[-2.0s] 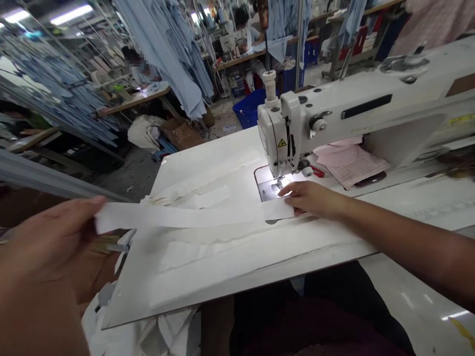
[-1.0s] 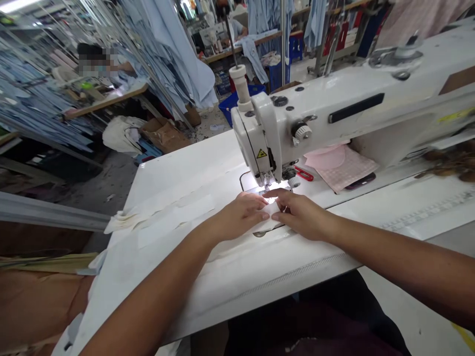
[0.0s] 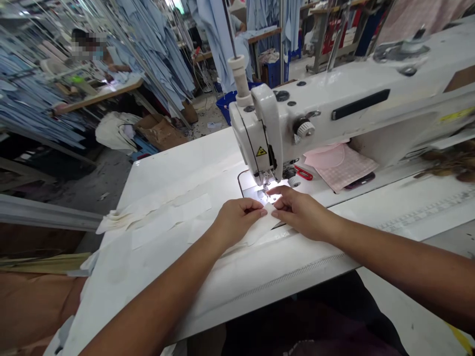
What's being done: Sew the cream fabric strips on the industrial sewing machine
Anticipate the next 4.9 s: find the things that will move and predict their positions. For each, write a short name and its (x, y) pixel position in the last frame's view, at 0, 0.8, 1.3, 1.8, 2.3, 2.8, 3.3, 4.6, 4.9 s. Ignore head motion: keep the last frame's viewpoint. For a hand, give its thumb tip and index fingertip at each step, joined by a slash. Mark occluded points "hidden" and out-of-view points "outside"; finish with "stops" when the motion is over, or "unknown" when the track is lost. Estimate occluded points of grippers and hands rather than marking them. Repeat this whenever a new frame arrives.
cream fabric strip: (197, 227) (196, 224) (192, 208) (192, 206) (194, 209) (194, 207) (200, 200) (188, 210) (189, 211)
left hand: (266, 211)/(264, 215) (266, 209)/(260, 210) (264, 195)/(252, 195) (263, 193)/(253, 193) (257, 198)/(263, 204) (258, 214)/(274, 211) (256, 205)/(273, 205) (252, 191)/(261, 192) (249, 189)/(253, 194)
right hand: (274, 212)/(265, 195) (279, 215)/(269, 209) (276, 210)/(275, 209) (277, 208)/(274, 206) (280, 207)/(274, 205) (293, 207)/(282, 210) (282, 209)/(281, 207) (282, 199)/(282, 202) (284, 196)/(281, 198)

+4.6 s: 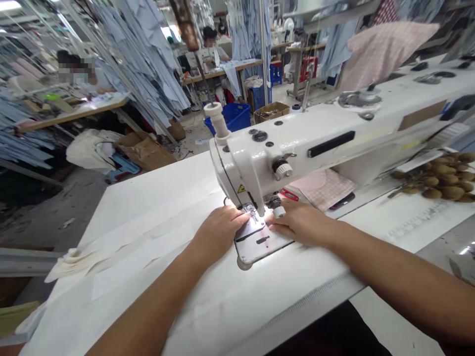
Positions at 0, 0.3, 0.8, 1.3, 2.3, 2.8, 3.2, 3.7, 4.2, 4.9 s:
cream fabric strip: (167, 247) (167, 250) (10, 336) (132, 280) hidden hidden hidden hidden hidden hidden
cream fabric strip: hidden hidden (253, 310) (250, 307) (146, 299) (173, 268) (173, 265) (172, 268) (173, 260) (172, 259)
left hand: (239, 220)/(249, 219) (236, 218)/(241, 223) outside (124, 332)/(132, 315) unknown
right hand: (271, 227)/(271, 229) (272, 224)/(269, 225) (305, 241)/(297, 236) (325, 258)/(321, 249) (276, 242)/(265, 230) (260, 237)/(254, 224) (262, 251)/(250, 223) (261, 243)/(252, 224) stops

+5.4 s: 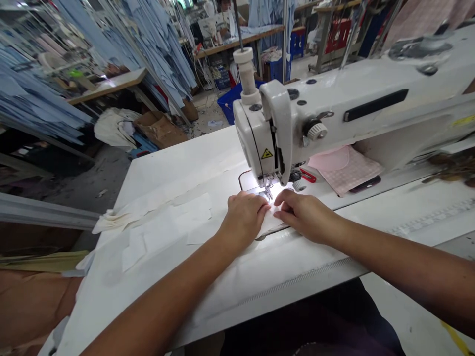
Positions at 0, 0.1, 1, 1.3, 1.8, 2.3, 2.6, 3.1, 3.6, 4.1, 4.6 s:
left hand: (265, 204)/(266, 215) (264, 204)/(267, 215) (268, 208)/(268, 217) (263, 207)/(266, 215) (263, 208)/(269, 214) (266, 207)/(267, 212) (264, 210)/(267, 214) (263, 204)/(261, 204) (263, 197)/(258, 197) (263, 195)/(257, 196) (261, 204)/(273, 209)
right hand: (277, 212)/(275, 208) (276, 210)/(274, 200) (274, 209)/(271, 199) (275, 212)/(280, 213) (275, 211)/(275, 206) (276, 210)/(273, 201) (277, 212)/(271, 196) (282, 211)/(286, 219) (282, 208)/(281, 214) (283, 207)/(278, 208) (291, 206)/(274, 205)

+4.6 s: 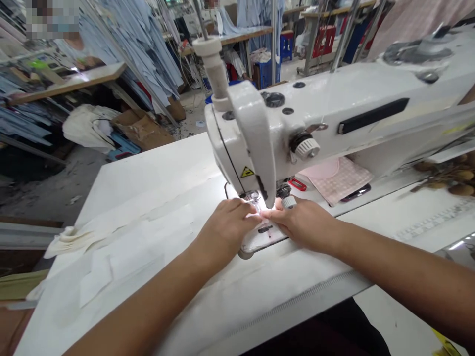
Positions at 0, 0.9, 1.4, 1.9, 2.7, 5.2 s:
cream fabric strip: (169, 240) (165, 238) (163, 237) (161, 233) (18, 303) (120, 275)
cream fabric strip: hidden hidden hidden hidden (256, 301) (250, 312)
left hand: (248, 221)/(261, 224) (246, 222)/(263, 223) (241, 208)/(250, 213) (242, 209)/(242, 217) outside outside
right hand: (281, 220)/(263, 219) (280, 220)/(273, 224) (279, 216)/(273, 218) (275, 217)/(265, 215) (275, 223)/(266, 223) (332, 267)/(321, 244)

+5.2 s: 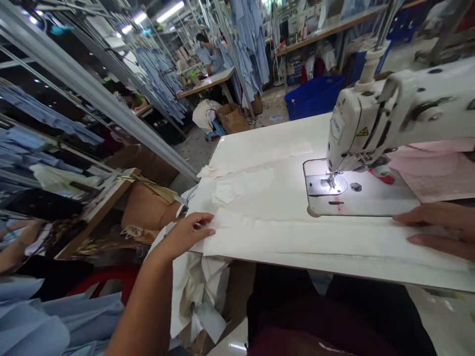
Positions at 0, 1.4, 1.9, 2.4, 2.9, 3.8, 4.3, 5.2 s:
cream fabric strip: (312, 240) (265, 205) (274, 193) (272, 193) (279, 201) (269, 196) stops
right hand: (407, 239)/(398, 223) (343, 197)/(331, 185) (337, 199)/(332, 181) (342, 196)/(331, 176) (337, 197)/(330, 178) (340, 192)/(335, 176) (340, 192)/(337, 177) (342, 191)/(342, 181)

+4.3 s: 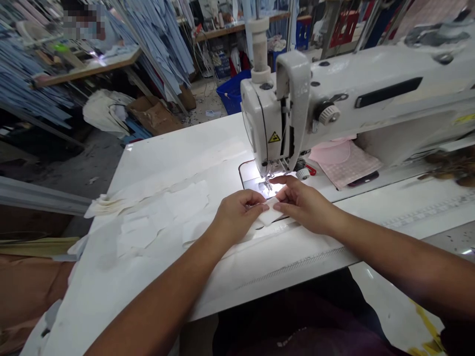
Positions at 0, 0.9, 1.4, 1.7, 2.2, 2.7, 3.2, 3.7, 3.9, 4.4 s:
cream fabric strip: (197, 231) (199, 229) (197, 223) (197, 217) (193, 202) (193, 200) (193, 205) (193, 204) (194, 202) (186, 200)
left hand: (267, 205)/(265, 205) (266, 200)/(262, 208) (266, 202)/(257, 210) (266, 200)/(257, 207) (260, 188)/(250, 192) (261, 187)/(252, 191) (260, 192)/(268, 197) (266, 200)/(278, 201) (260, 192)/(274, 196) (255, 183)/(262, 188)
right hand: (275, 205)/(270, 187) (277, 202)/(275, 190) (281, 206)/(279, 215) (286, 206)/(279, 212) (300, 201)/(276, 197) (300, 201)/(276, 196) (299, 200)/(278, 200) (299, 199)/(285, 204) (298, 197)/(282, 198) (292, 193)/(281, 196)

